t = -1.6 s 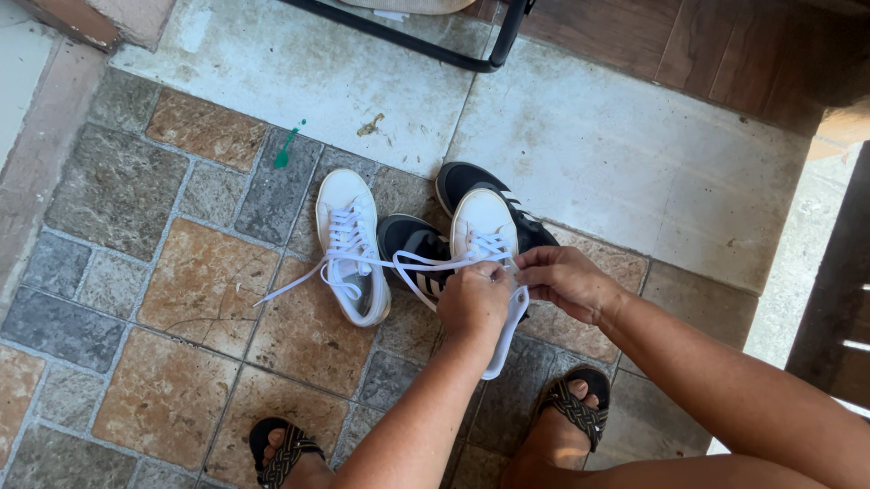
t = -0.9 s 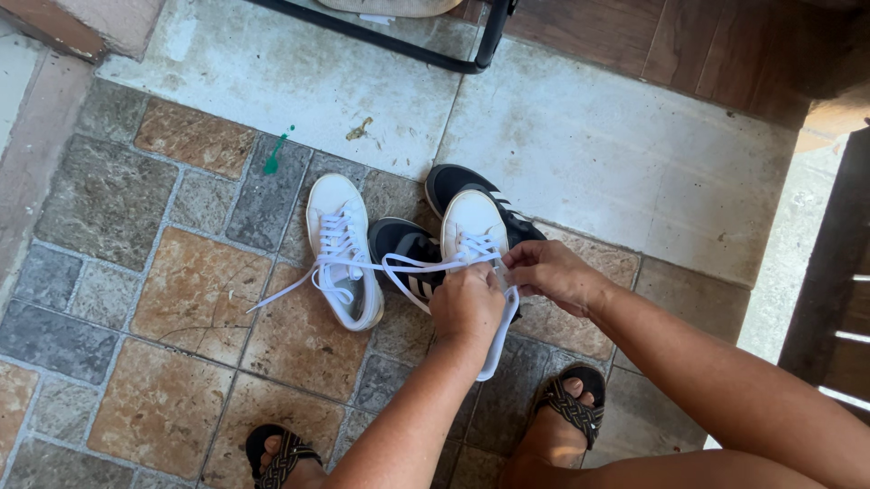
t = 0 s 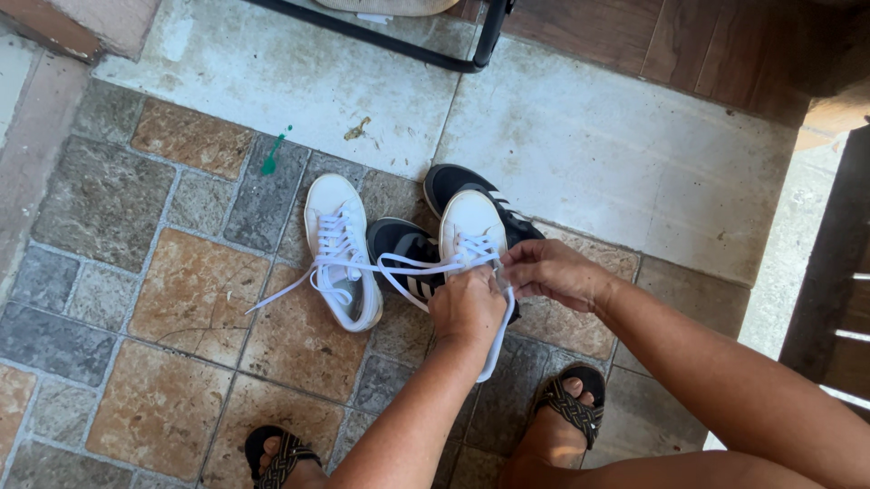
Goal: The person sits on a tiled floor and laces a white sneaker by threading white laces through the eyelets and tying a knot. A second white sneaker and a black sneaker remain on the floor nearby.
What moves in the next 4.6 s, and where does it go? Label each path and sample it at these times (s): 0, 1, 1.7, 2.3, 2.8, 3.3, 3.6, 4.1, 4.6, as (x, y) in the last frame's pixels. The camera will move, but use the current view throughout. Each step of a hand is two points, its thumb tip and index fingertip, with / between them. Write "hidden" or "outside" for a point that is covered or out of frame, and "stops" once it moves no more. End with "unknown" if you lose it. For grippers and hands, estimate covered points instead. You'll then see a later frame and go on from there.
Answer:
white sneaker: (476, 265) (478, 282) (483, 284) (482, 283) (479, 278) (482, 284) (483, 284) (474, 286) (473, 285)
white shoelace: (465, 259) (497, 268) (487, 269) (492, 267) (506, 268) (498, 268) (493, 268) (470, 269) (468, 267)
left hand: (494, 279)/(492, 281) (477, 282)/(473, 270) (477, 294)/(471, 225) (466, 290)/(451, 230) (482, 314)/(478, 305) (457, 319)/(459, 266) (464, 316)/(469, 288) (461, 312)/(463, 307) (457, 309)/(459, 300)
right hand: (505, 274)/(501, 266) (654, 239)/(673, 217) (510, 280)/(511, 289) (624, 252)/(627, 256) (790, 151)/(766, 166) unknown

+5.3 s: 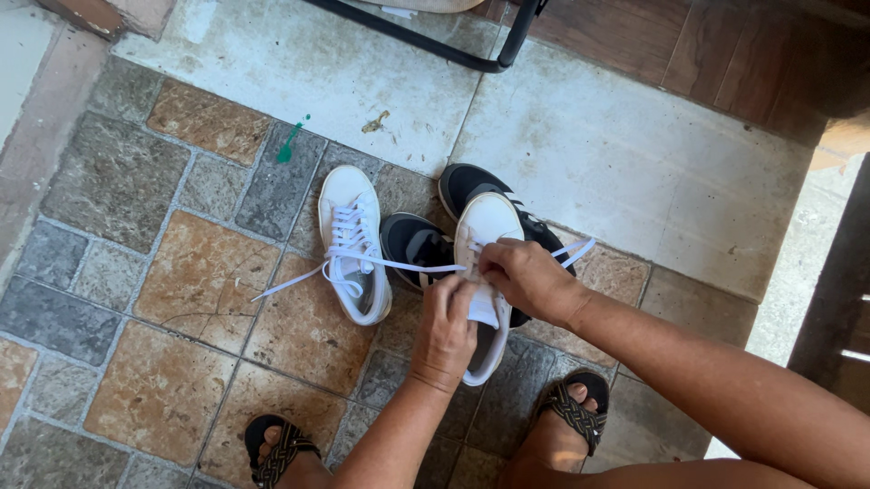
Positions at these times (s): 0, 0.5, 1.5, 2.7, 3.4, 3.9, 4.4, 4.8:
white shoelace: (472, 265) (466, 268) (466, 269) (464, 270) (463, 271) (458, 269) (437, 270) (417, 269)
left hand: (470, 313)/(473, 282) (460, 323)/(460, 264) (463, 293)/(456, 278) (456, 284)/(458, 276) (462, 283)/(463, 281) (463, 274)/(460, 276) (378, 268)/(374, 263) (187, 253)/(191, 250)
right hand: (489, 274)/(486, 269) (480, 281)/(480, 273) (476, 286)/(475, 273) (473, 279)/(482, 264) (473, 282)/(484, 274) (471, 294)/(471, 267) (511, 305)/(496, 251) (503, 313)/(503, 246)

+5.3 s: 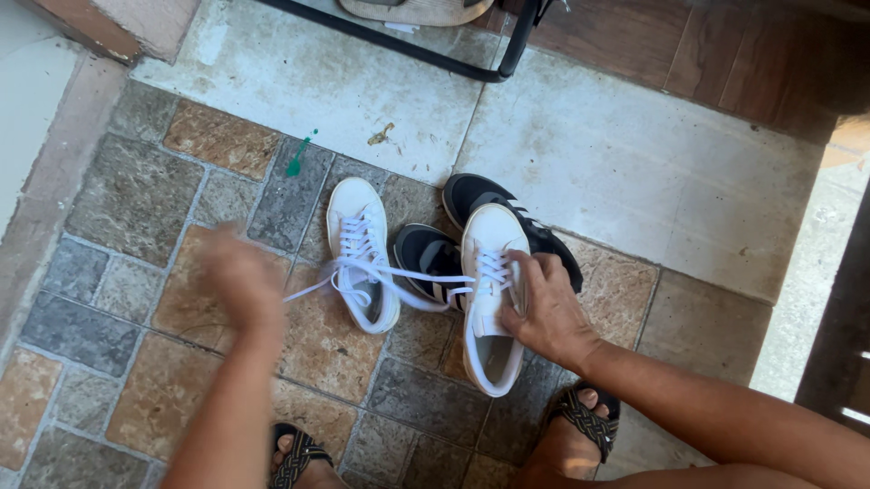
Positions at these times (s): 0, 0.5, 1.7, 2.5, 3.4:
white sneaker: (492, 296) (494, 295) (508, 487) (484, 319) (491, 295)
white shoelace: (435, 281) (467, 280) outside (464, 324) (475, 288)
left hand: (251, 246)/(252, 235) (458, 268)/(449, 272) (835, 149)/(848, 168) (448, 305)/(449, 300) (473, 298)/(469, 298)
right hand: (504, 305)/(509, 250) (500, 306)/(492, 259) outside (481, 336)/(490, 316) (502, 315)/(498, 299)

